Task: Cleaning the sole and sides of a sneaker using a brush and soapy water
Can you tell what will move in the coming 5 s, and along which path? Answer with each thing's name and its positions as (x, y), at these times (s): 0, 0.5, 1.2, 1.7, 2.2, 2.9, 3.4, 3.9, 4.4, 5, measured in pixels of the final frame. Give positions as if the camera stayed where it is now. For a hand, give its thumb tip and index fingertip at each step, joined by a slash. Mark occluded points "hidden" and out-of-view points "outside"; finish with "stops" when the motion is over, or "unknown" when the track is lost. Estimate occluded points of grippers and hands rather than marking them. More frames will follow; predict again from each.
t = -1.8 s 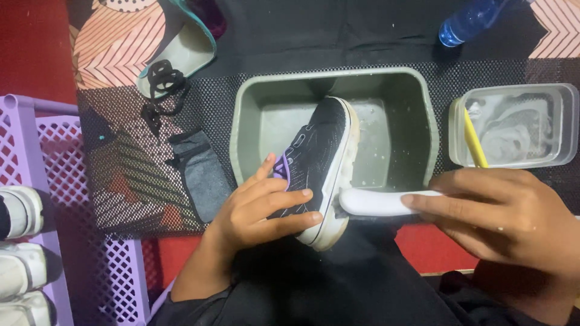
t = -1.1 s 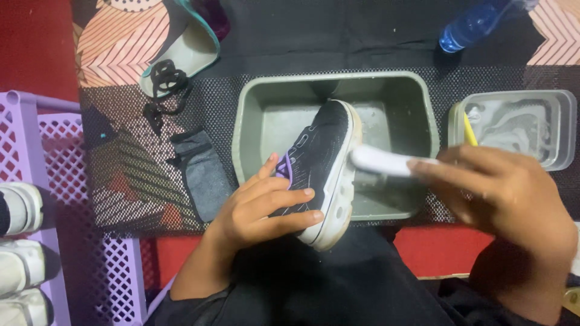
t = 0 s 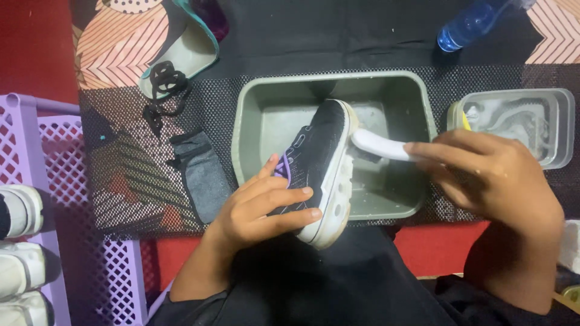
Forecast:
black sneaker with white sole: (322, 170) (320, 171) (320, 170) (321, 169) (324, 170) (327, 170) (320, 167) (321, 168) (323, 168) (336, 153)
white scrub brush: (412, 152) (408, 172) (413, 155) (406, 207) (408, 203) (392, 178) (359, 178) (370, 145) (372, 177) (439, 189)
left hand: (301, 207)/(316, 211) (298, 208)/(313, 211) (297, 206)/(313, 208) (299, 206)/(316, 208) (298, 206)/(315, 200) (296, 205)/(307, 205) (298, 208)/(307, 206) (305, 202)/(302, 207) (308, 217)/(305, 215) (296, 197)/(314, 216)
right hand: (431, 165)/(412, 148) (436, 179)/(411, 165) (439, 164)/(410, 154) (428, 211)/(409, 203) (435, 212)/(410, 200) (376, 196)/(402, 166) (331, 182)/(356, 166) (344, 146)/(372, 139) (342, 178)/(370, 165) (435, 164)/(449, 170)

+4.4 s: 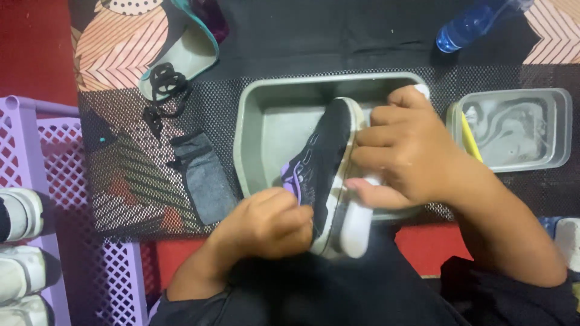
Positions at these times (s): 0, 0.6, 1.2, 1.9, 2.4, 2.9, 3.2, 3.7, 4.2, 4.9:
black sneaker with white sole: (324, 170) (337, 156) (332, 156) (331, 154) (330, 151) (330, 153) (328, 153) (332, 153) stops
white scrub brush: (373, 179) (439, 190) (412, 190) (395, 153) (366, 198) (387, 158) (377, 171) (387, 160) (375, 182) (376, 193)
left hand: (309, 219)/(306, 217) (298, 199)/(316, 218) (311, 264)/(290, 194) (306, 216)/(304, 196) (311, 213)/(301, 199) (309, 207)/(297, 196) stops
right hand: (344, 180)/(371, 167) (435, 166)/(449, 172) (404, 171)/(438, 174) (358, 143)/(398, 138) (325, 217)/(361, 194) (346, 154)/(379, 144) (339, 174)/(365, 163) (355, 154)/(387, 147) (339, 189)/(377, 178) (337, 201)/(371, 189)

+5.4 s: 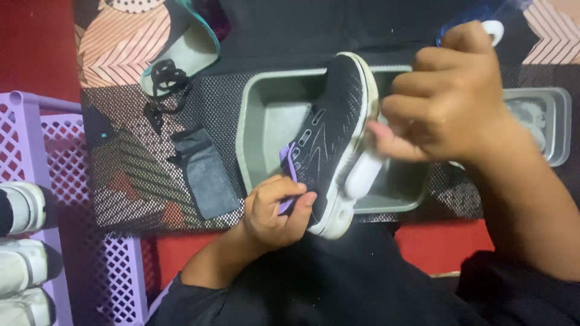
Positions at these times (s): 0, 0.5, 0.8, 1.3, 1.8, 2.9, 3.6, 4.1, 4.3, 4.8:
white scrub brush: (399, 129) (366, 189) (373, 171) (377, 191) (449, 146) (499, 149) stops
blue spray bottle: (473, 16) (473, 16) (473, 16) (473, 16) (473, 16) (473, 16) (463, 184) (459, 186) (480, 176) (496, 32)
right hand: (366, 118)/(405, 116) (329, 199)/(371, 190) (339, 175)/(375, 173) (333, 207)/(387, 197) (424, 165)/(450, 134) (516, 42)/(561, 9) (398, 213)/(374, 195) (397, 194)/(382, 198) (419, 212)/(386, 170) outside

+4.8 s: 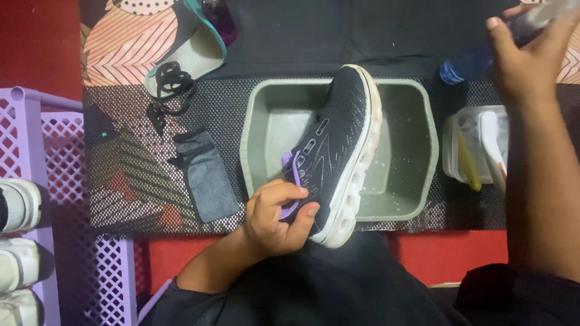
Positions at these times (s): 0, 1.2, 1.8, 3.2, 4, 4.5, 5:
white scrub brush: (496, 163) (510, 173) (500, 181) (400, 153) (390, 158) (364, 199) (377, 171)
blue spray bottle: (494, 50) (478, 52) stops
right hand: (495, 19)/(531, 7) (502, 197)/(523, 172) (492, 197)/(512, 175) (372, 163)/(416, 133) (363, 169)/(412, 133) (337, 225)/(376, 197) (358, 182)/(391, 156)

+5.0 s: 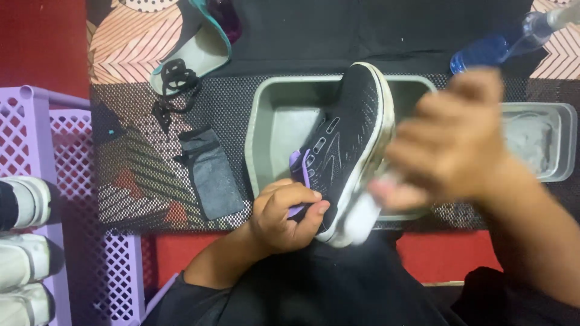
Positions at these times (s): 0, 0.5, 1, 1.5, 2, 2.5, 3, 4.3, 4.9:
white scrub brush: (397, 177) (407, 166) (393, 191) (407, 167) (394, 186) (392, 196) (408, 165) (389, 183) (408, 154)
left hand: (324, 202)/(311, 193) (325, 200)/(311, 192) (324, 199)/(313, 189) (323, 199)/(310, 189) (325, 200)/(311, 190) (321, 199)/(310, 188) (323, 198)/(312, 186) (321, 196)/(313, 181) (321, 195)/(311, 181)
right hand: (369, 182)/(403, 155) (380, 173)/(418, 149) (359, 201)/(405, 179) (378, 174)/(430, 150) (366, 193)/(398, 165) (360, 203)/(406, 183) (381, 172)/(430, 153) (364, 188)/(397, 168) (379, 154)/(428, 140)

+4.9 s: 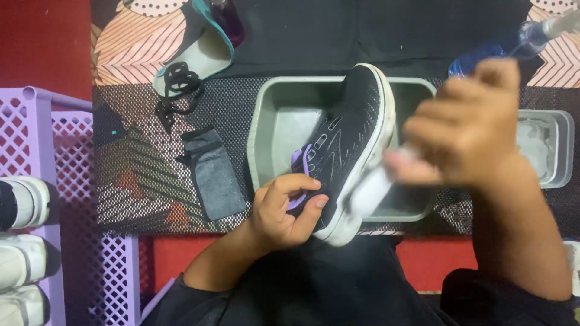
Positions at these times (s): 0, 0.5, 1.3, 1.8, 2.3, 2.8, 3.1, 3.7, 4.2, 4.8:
white scrub brush: (408, 156) (393, 172) (378, 208) (407, 151) (396, 171) (388, 191) (380, 195) (421, 126) (391, 181) (421, 130)
right hand: (380, 155)/(427, 143) (369, 167)/(401, 157) (341, 223)/(384, 197) (380, 151)/(426, 135) (372, 182)/(404, 152) (353, 204)/(386, 172) (344, 207)/(386, 184) (392, 119)/(439, 117) (360, 182)/(395, 168) (394, 128)/(430, 114)

